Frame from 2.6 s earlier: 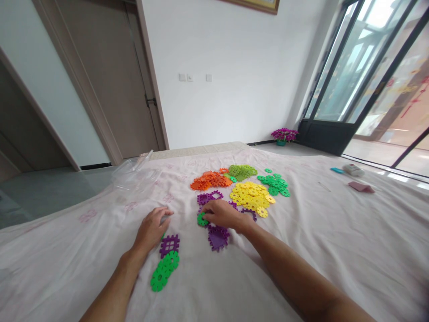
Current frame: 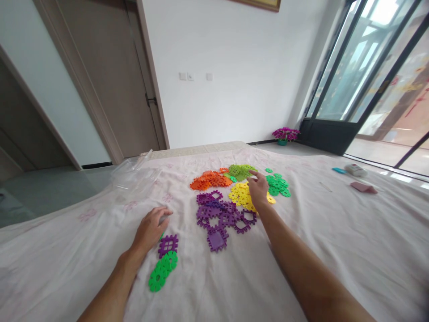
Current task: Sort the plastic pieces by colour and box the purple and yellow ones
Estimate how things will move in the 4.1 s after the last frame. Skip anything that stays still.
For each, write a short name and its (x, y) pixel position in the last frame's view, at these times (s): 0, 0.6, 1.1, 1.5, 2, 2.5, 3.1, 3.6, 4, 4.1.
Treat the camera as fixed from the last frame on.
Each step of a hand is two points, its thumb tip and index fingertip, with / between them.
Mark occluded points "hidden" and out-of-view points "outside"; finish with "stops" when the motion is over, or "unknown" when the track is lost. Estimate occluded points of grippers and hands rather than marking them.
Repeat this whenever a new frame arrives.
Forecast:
green snowflake disc: (157, 282) (157, 282) (155, 280) (164, 263) (175, 243) (171, 244) stops
green snowflake disc: (164, 269) (164, 269) (163, 273) (170, 261) (179, 241) stops
right hand: (250, 178)/(249, 172) (172, 274)/(159, 249) (165, 277)/(167, 271) (173, 261)/(174, 261) (182, 243)/(182, 243) (180, 248)/(178, 247) (182, 243)/(177, 241) stops

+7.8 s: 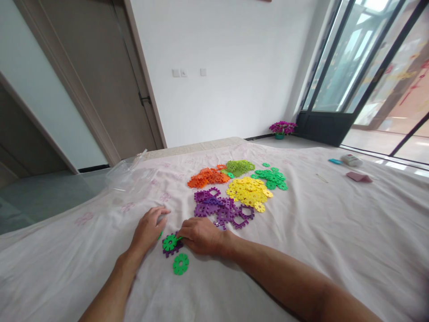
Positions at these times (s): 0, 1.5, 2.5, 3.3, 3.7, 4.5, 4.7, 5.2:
green snowflake disc: (170, 242) (170, 242) (170, 247) (230, 171) hidden hidden hidden hidden
green snowflake disc: (180, 264) (180, 264) (180, 264) (180, 264) (180, 264) (180, 264) (177, 263) (177, 252)
purple square grid piece: (172, 246) (172, 246) (172, 246) (172, 246) (172, 246) (172, 246) (172, 246) (169, 238)

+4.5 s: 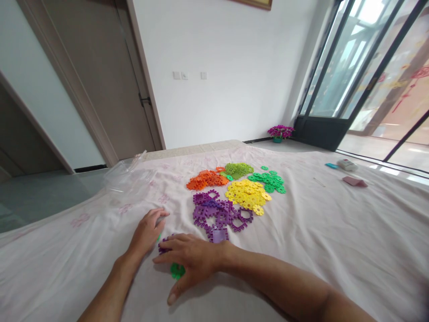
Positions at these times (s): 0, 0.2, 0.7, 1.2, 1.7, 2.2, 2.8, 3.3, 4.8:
green snowflake disc: (178, 270) (176, 266) (176, 255) (176, 245) (176, 245) hidden hidden hidden (237, 177)
purple square grid piece: (166, 246) (166, 246) (170, 240) (170, 241) (170, 240) (170, 240) (170, 240) (171, 240) (185, 234)
left hand: (162, 220)/(168, 215) (162, 220)/(168, 214) (162, 220)/(168, 215) (162, 220)/(168, 215) (163, 220)/(168, 215) (163, 220)/(168, 215) (163, 220)/(168, 215) (163, 219)/(168, 215) (192, 242)/(194, 225)
right hand: (169, 304)/(153, 263) (169, 287)/(159, 266) (172, 260)/(163, 261) (172, 261)/(164, 261) (172, 261)/(164, 260) (173, 260)/(165, 260) (173, 261)/(164, 260) (173, 259)/(165, 259) (243, 174)/(238, 168)

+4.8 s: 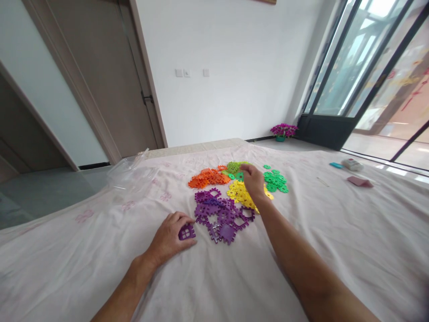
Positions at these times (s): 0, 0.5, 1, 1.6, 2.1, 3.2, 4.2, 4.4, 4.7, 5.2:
purple square grid piece: (186, 233) (183, 222) (184, 228) stops
green snowflake disc: (231, 176) (231, 176) (231, 176) (231, 176) (229, 174) (256, 177) hidden hidden hidden hidden
left hand: (194, 240)/(195, 223) (191, 225)/(186, 218) (181, 216)/(183, 218) (180, 215)/(184, 215) (178, 211)/(183, 209) (182, 214)/(185, 213) (182, 214)/(186, 212) (174, 208)/(179, 207) (152, 203)/(160, 200) (153, 204)/(160, 204)
right hand: (245, 173)/(240, 167) (215, 190)/(208, 190) (203, 244)/(195, 233) (204, 245)/(199, 238) (231, 177)/(228, 171) (266, 180)/(262, 179) (263, 183)/(262, 186) (258, 185)/(259, 189) (230, 192)/(226, 188) (182, 242)/(181, 222)

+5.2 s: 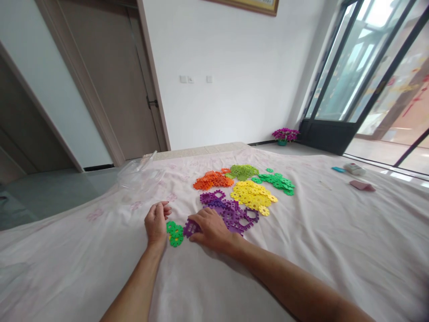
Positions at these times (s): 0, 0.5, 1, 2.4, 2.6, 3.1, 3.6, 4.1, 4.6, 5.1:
yellow snowflake disc: (173, 238) (173, 238) (173, 238) (173, 238) (173, 238) (173, 238) (173, 238) (173, 238) (177, 248) (201, 218)
green snowflake disc: (176, 240) (176, 240) (175, 241) (253, 187) hidden hidden hidden hidden hidden hidden
green snowflake disc: (178, 231) (178, 231) (177, 232) (239, 200) (239, 200) (240, 200) hidden hidden hidden hidden
left hand: (162, 204)/(167, 204) (165, 204)/(171, 203) (166, 202)/(171, 202) (174, 205)/(175, 204) (175, 205)/(175, 204) (175, 206)/(176, 205) (177, 206)/(177, 205) (169, 204)/(169, 202) (172, 204)/(172, 203) (173, 205)/(174, 203)
right hand: (189, 240)/(188, 221) (211, 205)/(206, 197) (179, 257)/(172, 244) (254, 184)/(251, 180) (268, 181)/(270, 174) (245, 202)/(235, 197) (268, 181)/(270, 173) (193, 239)/(183, 226) (179, 260)/(176, 249) (203, 215)/(197, 213)

